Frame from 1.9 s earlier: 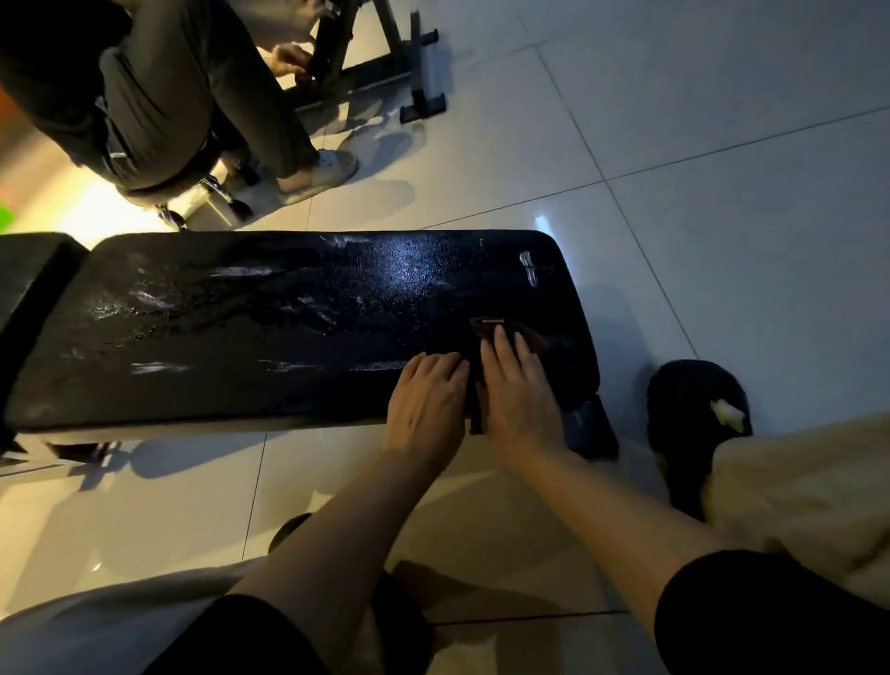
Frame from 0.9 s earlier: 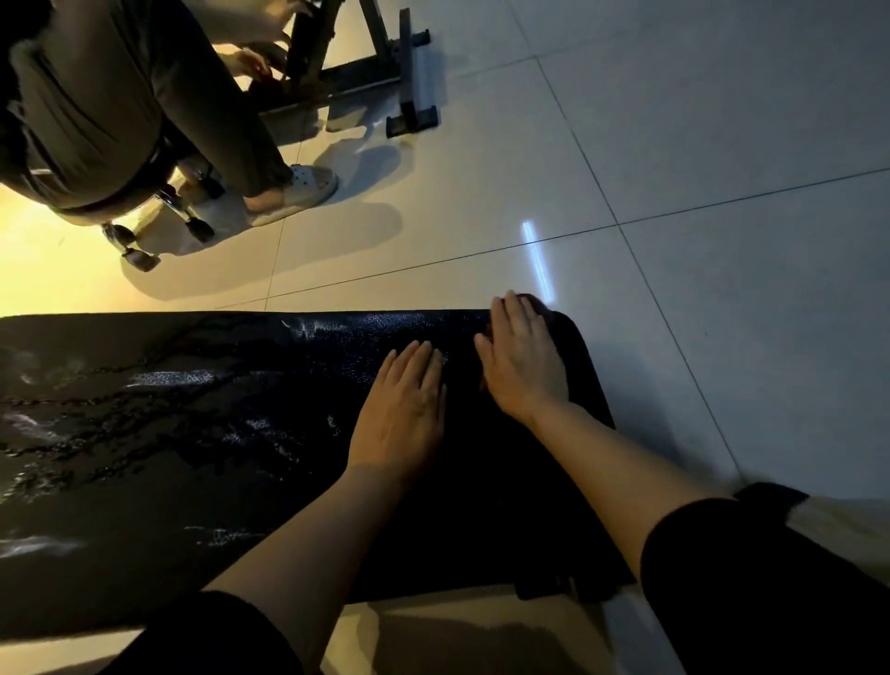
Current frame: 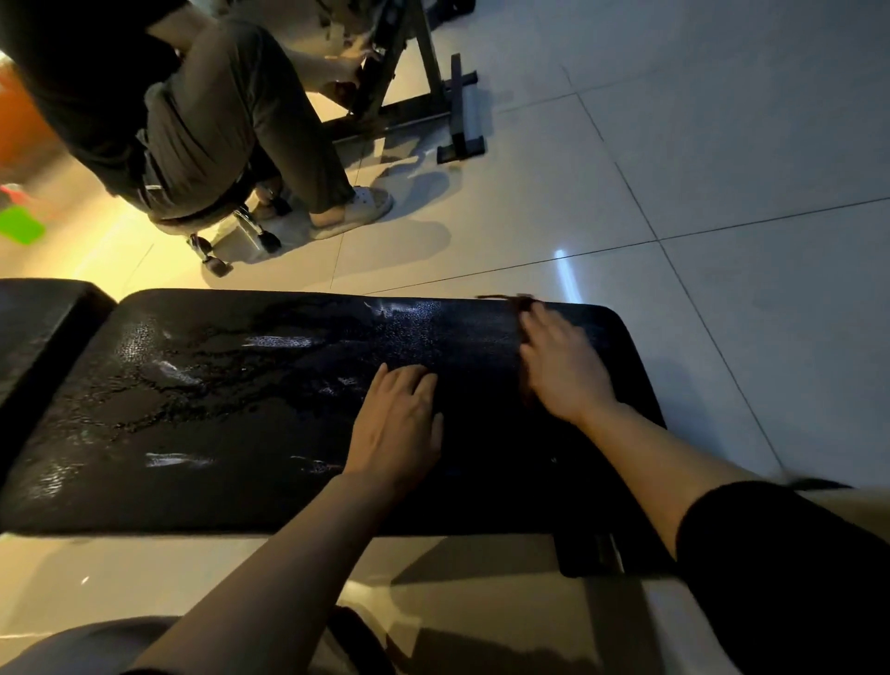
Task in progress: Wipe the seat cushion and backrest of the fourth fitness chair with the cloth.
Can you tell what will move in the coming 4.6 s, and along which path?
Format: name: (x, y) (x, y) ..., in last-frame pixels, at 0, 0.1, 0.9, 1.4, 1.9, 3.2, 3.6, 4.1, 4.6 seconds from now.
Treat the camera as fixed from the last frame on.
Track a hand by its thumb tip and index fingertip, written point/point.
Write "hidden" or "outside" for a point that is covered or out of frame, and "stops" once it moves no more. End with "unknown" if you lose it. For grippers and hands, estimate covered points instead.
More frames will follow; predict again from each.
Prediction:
dark red cloth: (527, 323) (563, 326) (496, 329) (552, 370) (578, 418) (507, 432) (432, 455) (458, 425) (476, 424)
left hand: (445, 405)/(437, 360) (449, 409)/(443, 363) (449, 437)/(444, 389) (443, 487)/(426, 427) (438, 517)/(424, 452) (519, 485)/(509, 469) (340, 417)/(350, 415) (382, 383)/(387, 388) (390, 373)/(393, 379)
right hand: (524, 342)/(527, 308) (561, 342)/(571, 315) (474, 367)/(487, 330) (521, 401)/(539, 359) (570, 446)/(579, 398) (528, 415)/(506, 422) (471, 393)/(495, 420) (493, 412)/(461, 387) (519, 383)/(505, 394)

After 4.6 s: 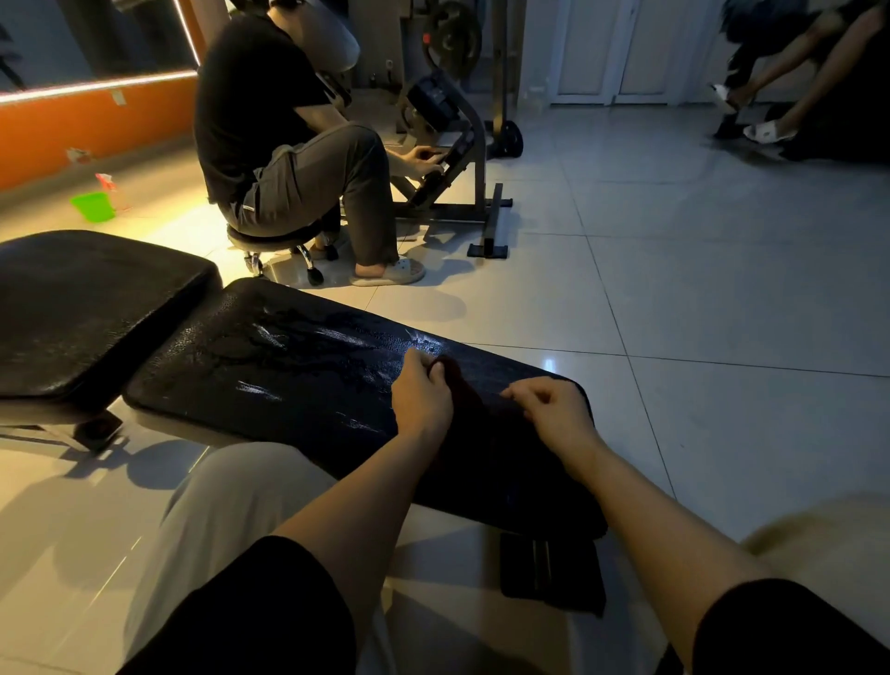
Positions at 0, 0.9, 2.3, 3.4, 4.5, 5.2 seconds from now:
dark red cloth: (478, 408) (489, 439) (526, 444) (562, 482) (530, 367) (477, 355)
left hand: (434, 362)/(434, 366) (464, 415)/(459, 409) (456, 450)/(460, 425) (500, 475)/(501, 448) (477, 426)/(471, 402) (450, 430)/(443, 402)
right hand: (511, 388)/(500, 395) (514, 436)/(506, 421) (500, 446)/(509, 419) (527, 483)/(525, 449) (504, 369)/(505, 352) (456, 358)/(455, 339)

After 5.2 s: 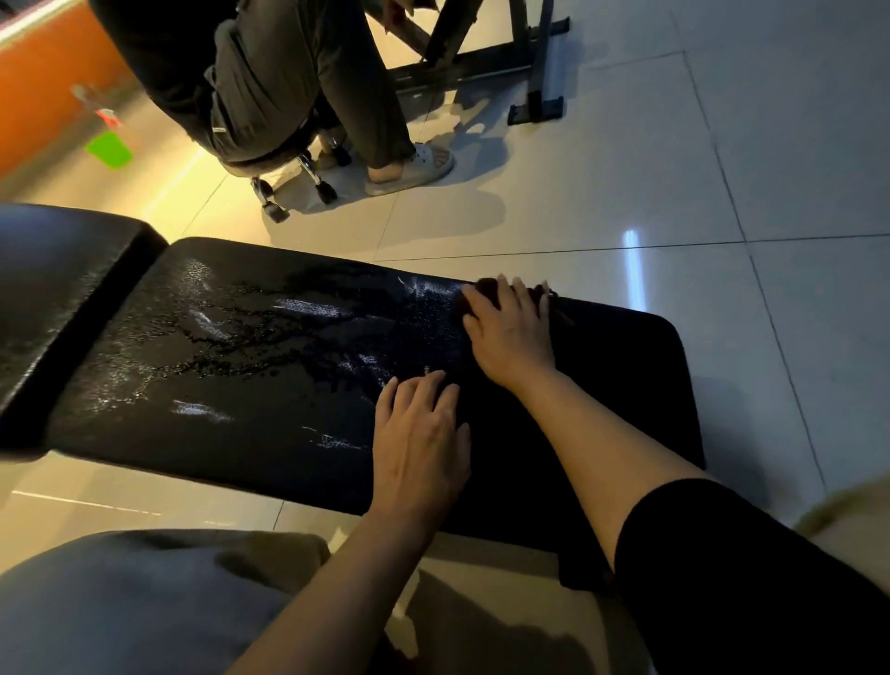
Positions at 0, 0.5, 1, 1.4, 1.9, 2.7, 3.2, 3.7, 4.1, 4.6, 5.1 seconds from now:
dark red cloth: (503, 301) (568, 313) (597, 352) (473, 385) (363, 432) (341, 431) (303, 391) (341, 325) (374, 289) (375, 268) (411, 275)
left hand: (463, 427)/(452, 386) (460, 443)/(446, 399) (448, 477)/(439, 429) (387, 497)/(374, 442) (290, 520)/(285, 460) (238, 471)/(253, 414) (261, 418)/(273, 359) (286, 387)/(293, 330) (317, 348)/(313, 286) (317, 336)/(310, 280) (310, 342)/(305, 287)
right hand: (470, 311)/(470, 279) (522, 322)/(532, 292) (555, 360)/(558, 327) (448, 408)/(435, 363) (336, 457)/(324, 408) (298, 446)/(304, 396) (266, 428)/(263, 376) (313, 352)/(314, 311) (344, 307)/(349, 270) (345, 282)/(354, 250) (376, 282)/(392, 256)

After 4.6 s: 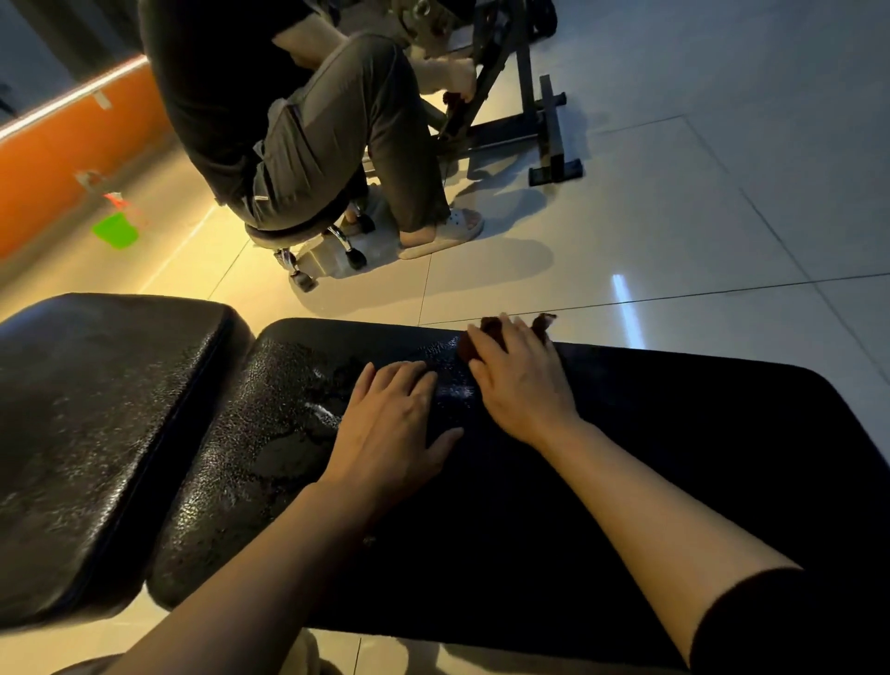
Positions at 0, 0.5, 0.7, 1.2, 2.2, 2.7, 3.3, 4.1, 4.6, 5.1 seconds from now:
dark red cloth: (503, 337) (543, 342) (430, 353) (518, 357) (544, 405) (500, 465) (622, 523) (525, 565) (668, 562) (607, 507)
left hand: (465, 421)/(440, 356) (462, 429)/(440, 365) (430, 446)/(411, 377) (442, 475)/(422, 405) (398, 555)/(383, 478) (386, 594)/(378, 517) (382, 669)/(382, 576) outside/(396, 597) (496, 657)/(502, 575) (520, 543)/(510, 469)
right hand: (474, 355)/(473, 319) (507, 353)/(512, 323) (404, 380)/(393, 342) (482, 376)/(482, 336) (512, 423)/(509, 381) (477, 493)/(468, 436) (585, 549)/(580, 486) (469, 600)/(475, 518) (625, 588)/(616, 516) (551, 530)/(532, 467)

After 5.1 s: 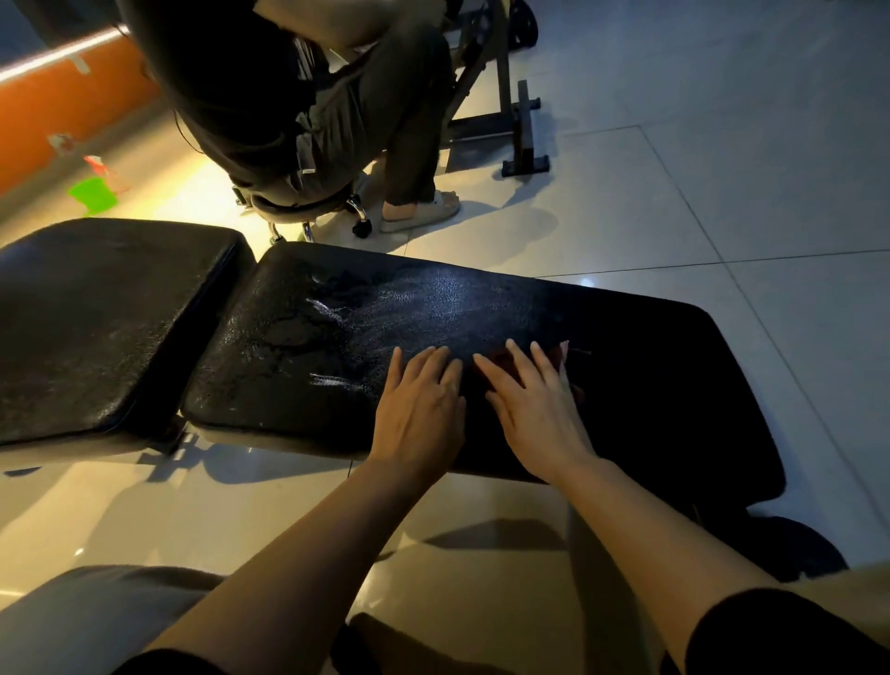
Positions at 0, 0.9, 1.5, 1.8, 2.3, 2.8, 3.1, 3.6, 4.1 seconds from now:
dark red cloth: (530, 372) (514, 278) (479, 294) (352, 320) (411, 336) (413, 361) (269, 363) (273, 344) (317, 337)
left hand: (465, 384)/(461, 338) (411, 320)/(406, 292) (377, 353)/(371, 312) (344, 383)/(341, 340) (330, 416)/(319, 360) (295, 468)/(283, 405) (255, 469)/(239, 397) (234, 468)/(215, 396) (219, 475)/(196, 403)
right hand: (490, 388)/(479, 347) (491, 282)/(490, 263) (454, 304)/(449, 280) (329, 344)/(315, 313) (377, 355)/(376, 317) (376, 381)/(379, 339) (248, 393)/(228, 352) (252, 375)/(234, 338) (300, 365)/(282, 328)

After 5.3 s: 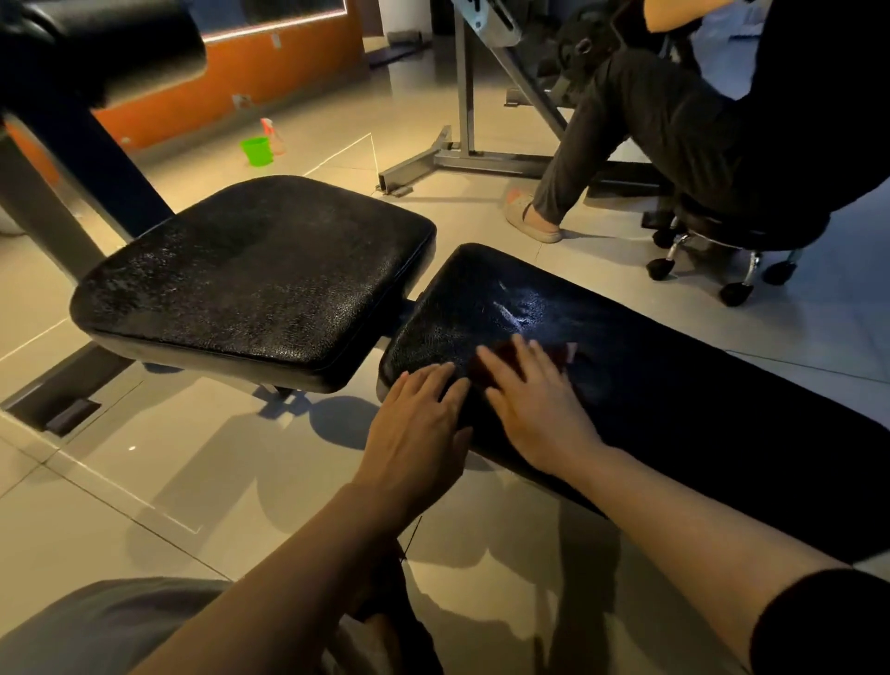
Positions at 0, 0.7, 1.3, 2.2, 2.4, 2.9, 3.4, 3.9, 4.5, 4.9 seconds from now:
dark red cloth: (521, 363) (531, 310) (515, 289) (511, 265) (575, 297) (495, 282) (530, 318) (526, 306) (467, 333) (560, 360)
left hand: (477, 422)/(475, 364) (471, 343)/(467, 333) (473, 341)/(461, 332) (474, 348)/(464, 336) (511, 351)/(497, 347) (462, 340)/(453, 327) (445, 360)/(440, 340) (426, 370)/(419, 347) (398, 420)/(395, 375) (408, 445)/(409, 389)
right hand: (489, 382)/(485, 336) (511, 324)/(503, 292) (491, 311)/(480, 276) (491, 273)/(486, 251) (555, 305)/(552, 282) (462, 289)/(459, 264) (511, 323)/(521, 277) (500, 308)/(500, 281) (423, 325)/(429, 289) (530, 360)/(536, 327)

